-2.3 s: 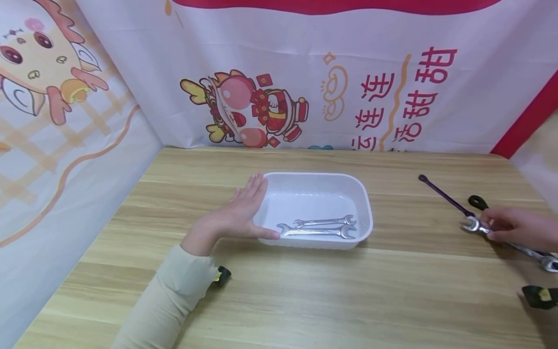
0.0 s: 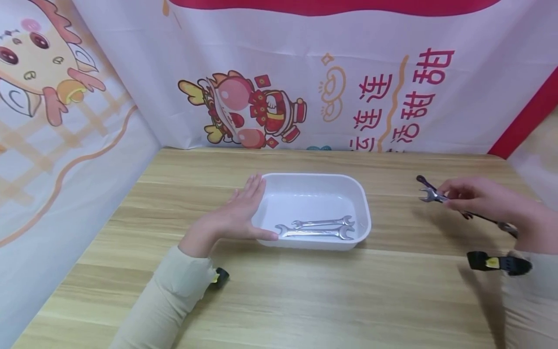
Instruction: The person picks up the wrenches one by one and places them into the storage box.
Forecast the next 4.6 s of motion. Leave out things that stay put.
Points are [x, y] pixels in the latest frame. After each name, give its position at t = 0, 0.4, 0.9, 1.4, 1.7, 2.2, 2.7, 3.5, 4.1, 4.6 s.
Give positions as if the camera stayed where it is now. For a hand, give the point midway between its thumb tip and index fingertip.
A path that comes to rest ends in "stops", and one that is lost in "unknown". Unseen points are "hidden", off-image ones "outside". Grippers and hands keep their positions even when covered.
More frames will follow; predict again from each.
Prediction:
silver open-end wrench: [468, 210] [455, 204] [442, 199] [427, 197] [419, 195] [407, 195] [394, 195] [374, 195] [362, 198] [352, 200]
right hand: [432, 202] [420, 196] [406, 190] [392, 189] [385, 189] [374, 190] [361, 191] [343, 193] [332, 198] [324, 200]

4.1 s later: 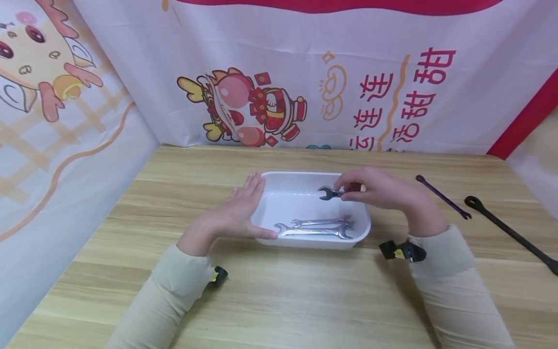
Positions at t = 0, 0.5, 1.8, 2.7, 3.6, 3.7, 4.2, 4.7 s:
silver open-end wrench: [362, 198] [352, 200] [324, 206] [323, 209] stops
right hand: [332, 197] [323, 199] [297, 207] [300, 211] stops

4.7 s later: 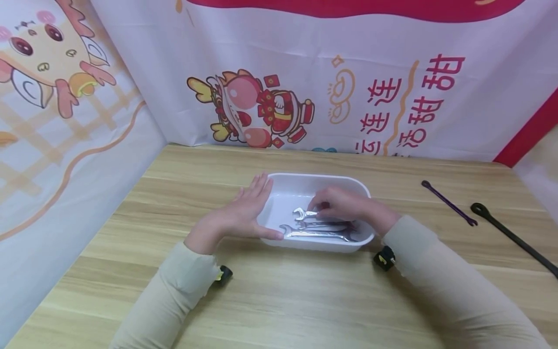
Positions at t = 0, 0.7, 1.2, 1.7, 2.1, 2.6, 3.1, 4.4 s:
right hand: [308, 215] [307, 215] [309, 216] [313, 216] [317, 216] [325, 213] [332, 209] [360, 191]

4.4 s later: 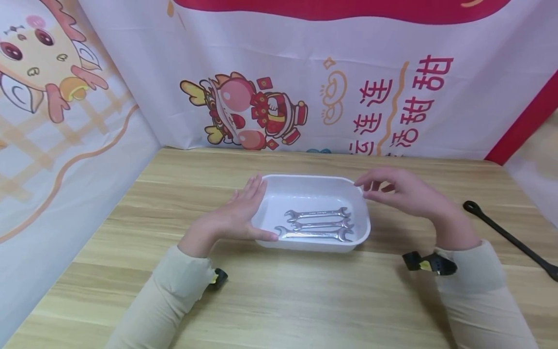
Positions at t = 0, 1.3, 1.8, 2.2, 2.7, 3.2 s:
right hand: [354, 191] [394, 177] [413, 173] [430, 171] [455, 172] [455, 179]

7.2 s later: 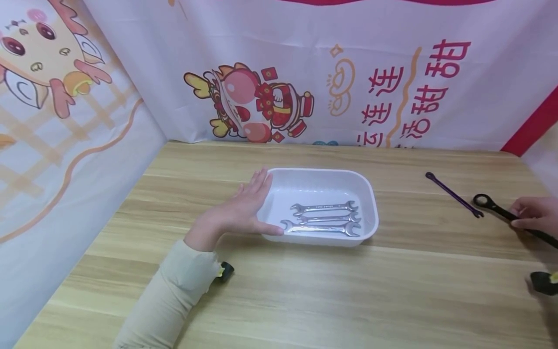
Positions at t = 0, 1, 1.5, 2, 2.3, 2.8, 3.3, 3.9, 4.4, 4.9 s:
large black ring wrench: hidden [520, 220] [512, 212] [504, 205] [494, 201] [480, 196] [463, 189] [443, 182] [427, 179] [406, 176]

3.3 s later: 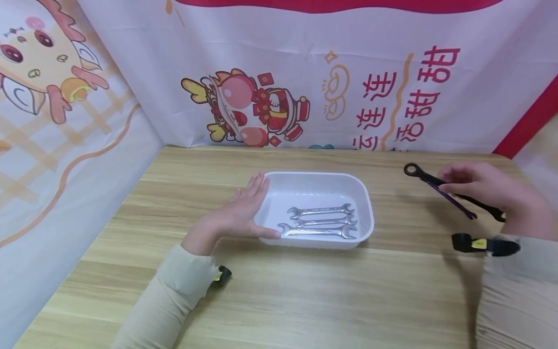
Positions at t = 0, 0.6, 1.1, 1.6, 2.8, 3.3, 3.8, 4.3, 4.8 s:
large black ring wrench: [456, 191] [436, 184] [421, 181] [401, 179] [355, 187] [338, 185] [325, 189] [320, 190] [320, 192]
right hand: [432, 186] [413, 180] [397, 176] [378, 175] [335, 188] [319, 187] [307, 191] [302, 192] [301, 194]

